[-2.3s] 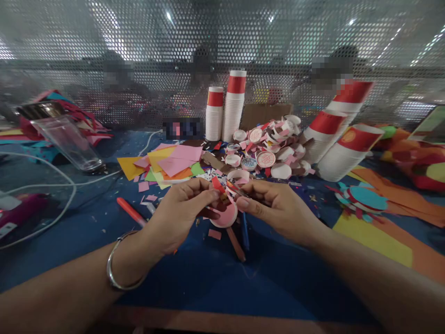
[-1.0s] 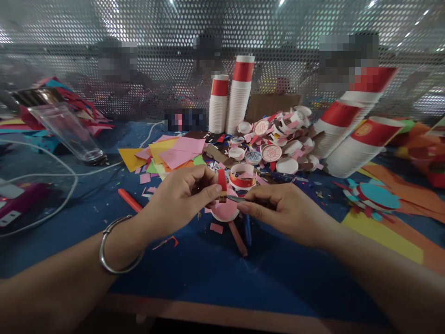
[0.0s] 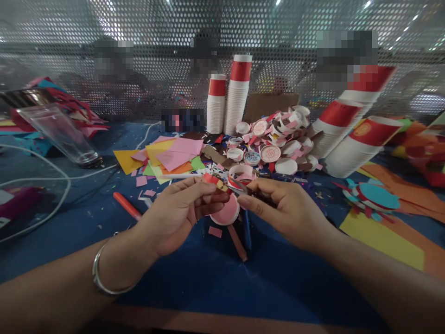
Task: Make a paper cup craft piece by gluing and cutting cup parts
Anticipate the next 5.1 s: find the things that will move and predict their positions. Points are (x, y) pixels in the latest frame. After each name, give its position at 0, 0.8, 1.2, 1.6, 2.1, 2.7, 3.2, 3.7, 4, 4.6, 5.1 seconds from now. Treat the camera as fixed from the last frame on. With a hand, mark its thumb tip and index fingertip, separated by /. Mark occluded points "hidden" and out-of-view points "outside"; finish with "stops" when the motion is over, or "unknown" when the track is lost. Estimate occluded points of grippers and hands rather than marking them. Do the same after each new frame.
red and white paper cup strip: (213, 182) (227, 189) (229, 190) (229, 192) (230, 191) (218, 178) (225, 181) (225, 182) (226, 184) (224, 182) (223, 181)
small scissors: (243, 190) (251, 192) (254, 194) (255, 194) (255, 192) (239, 193) (238, 195) (238, 198) (238, 198) (240, 195) (241, 192)
left hand: (218, 183)/(219, 187) (235, 195)/(233, 198) (235, 196)/(233, 196) (237, 198)/(234, 200) (241, 198)/(234, 203) (225, 186)/(218, 190) (226, 194)/(223, 186) (230, 194)/(225, 187) (226, 188)/(221, 187) (228, 185)/(219, 191) (229, 184)/(220, 187)
right hand: (236, 198)/(246, 209) (236, 202)/(241, 205) (237, 205)/(242, 206) (237, 204)/(242, 205) (237, 200)/(244, 202) (235, 199)/(244, 215) (233, 203)/(239, 218) (234, 205)/(241, 220) (234, 206)/(241, 220) (237, 202)/(243, 217) (237, 202)/(248, 216)

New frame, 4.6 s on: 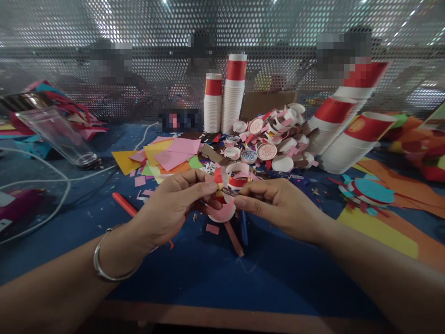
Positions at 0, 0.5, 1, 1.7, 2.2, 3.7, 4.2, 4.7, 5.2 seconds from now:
left hand: (222, 183)/(214, 189) (223, 182)/(215, 186) (226, 187)/(216, 187) (226, 191)/(221, 189) (220, 183)/(211, 180) (232, 193)/(221, 192) (232, 194)/(219, 196) (224, 182)/(214, 186) (225, 186)/(219, 188)
right hand: (231, 200)/(238, 214) (231, 199)/(243, 213) (231, 199)/(245, 214) (231, 202)/(241, 215) (235, 195)/(244, 208) (232, 202)/(249, 214) (232, 199)/(247, 213) (232, 197)/(254, 214) (234, 195)/(248, 211)

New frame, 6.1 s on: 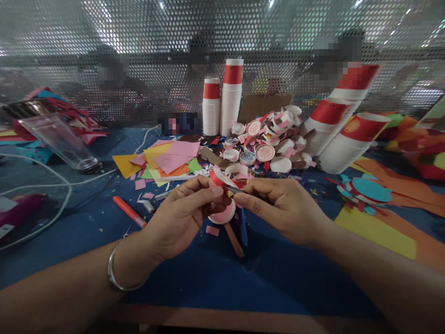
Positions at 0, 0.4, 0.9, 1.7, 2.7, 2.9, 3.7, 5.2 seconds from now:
red and white paper cup strip: (219, 180) (219, 180) (226, 191) (224, 191) (231, 206) (230, 206) (231, 213) (218, 205)
small scissors: (238, 190) (238, 190) (242, 190) (252, 192) (251, 179) (251, 180) (250, 187) (246, 199)
round cup base with pink paper disc: (222, 211) (222, 211) (222, 211) (222, 211) (223, 208) (223, 207) (224, 209) (212, 193)
left hand: (226, 189)/(217, 193) (224, 184)/(215, 189) (235, 197)/(224, 199) (229, 195)/(224, 197) (220, 215)/(225, 222) (224, 214)/(223, 221) (218, 206)/(219, 195) (219, 215)/(211, 182)
right hand: (234, 196)/(250, 214) (234, 195)/(251, 214) (227, 203)/(239, 206) (242, 200)/(246, 205) (248, 189)/(252, 190) (248, 190)/(251, 191) (239, 194)/(247, 196) (248, 205)/(247, 198)

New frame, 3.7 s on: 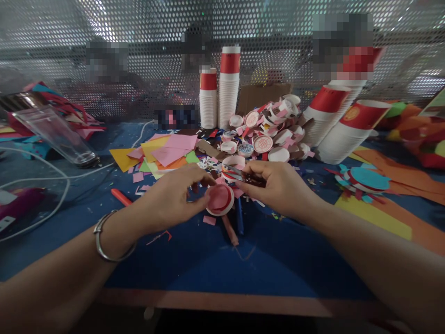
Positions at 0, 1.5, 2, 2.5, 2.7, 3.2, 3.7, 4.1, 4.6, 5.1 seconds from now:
red and white paper cup strip: (226, 203) (212, 195) (220, 205) (225, 211) (226, 212) (225, 210) (228, 207) stops
small scissors: (245, 177) (242, 190) (249, 192) hidden hidden hidden hidden hidden hidden hidden
round cup base with pink paper disc: (219, 199) (208, 183) (216, 192) (222, 199) (222, 199) (226, 200) (229, 199) (228, 195) stops
left hand: (213, 196)/(214, 186) (214, 204)/(206, 173) (220, 214)/(215, 182) (224, 219)/(221, 186) (226, 221)/(222, 187) (231, 222)/(223, 186) (236, 222)/(229, 184) (236, 216)/(225, 180) (233, 220)/(227, 180) (234, 219)/(228, 178)
right hand: (234, 184)/(243, 186) (244, 196)/(243, 189) (244, 197)/(243, 192) (232, 191)/(235, 189) (233, 192)/(234, 191) (236, 191)/(237, 191) (235, 190)/(238, 190) (236, 186)/(239, 187) (238, 185)/(237, 182) (235, 185)/(237, 179)

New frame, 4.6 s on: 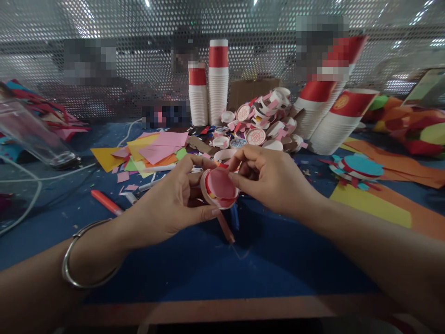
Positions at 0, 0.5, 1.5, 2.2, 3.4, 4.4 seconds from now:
round cup base with pink paper disc: (220, 187) (220, 187) (217, 189) (216, 190) (214, 192) (209, 202)
left hand: (226, 214)/(218, 171) (227, 213)/(219, 169) (225, 204)/(219, 169) (222, 189)/(208, 161) (214, 178)/(205, 165) (218, 199)/(220, 181)
right hand: (231, 178)/(230, 174) (228, 178)/(229, 171) (226, 181)/(226, 172) (227, 182)/(223, 172) (226, 185)/(218, 174) (222, 192)/(212, 183)

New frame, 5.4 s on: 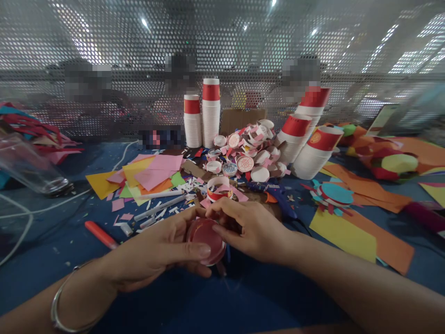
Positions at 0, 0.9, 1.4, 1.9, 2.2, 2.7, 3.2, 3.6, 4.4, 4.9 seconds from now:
round cup base with pink paper disc: (207, 241) (195, 220) (175, 192) (177, 192) (182, 197) (192, 209) (193, 209) (194, 210) (199, 221) (179, 241)
blue hot glue gun: (281, 199) (281, 199) (281, 199) (281, 199) (281, 199) (281, 199) (290, 210) (296, 203) (301, 214) (266, 215)
left hand: (217, 248)/(225, 225) (204, 222)/(208, 200) (178, 193)/(179, 173) (183, 194)/(181, 175) (187, 198)/(186, 176) (200, 210)/(199, 187) (202, 211)/(199, 189) (201, 210)/(201, 189) (202, 213)/(205, 202) (184, 231)/(193, 221)
right hand: (216, 228)/(209, 220) (235, 192)/(233, 190) (236, 216)/(242, 219) (243, 225)/(246, 225) (247, 227)/(249, 228) (278, 199)/(288, 203) (291, 217)/(306, 220) (298, 208)/(307, 209) (307, 210)/(332, 231) (271, 205)/(294, 224)

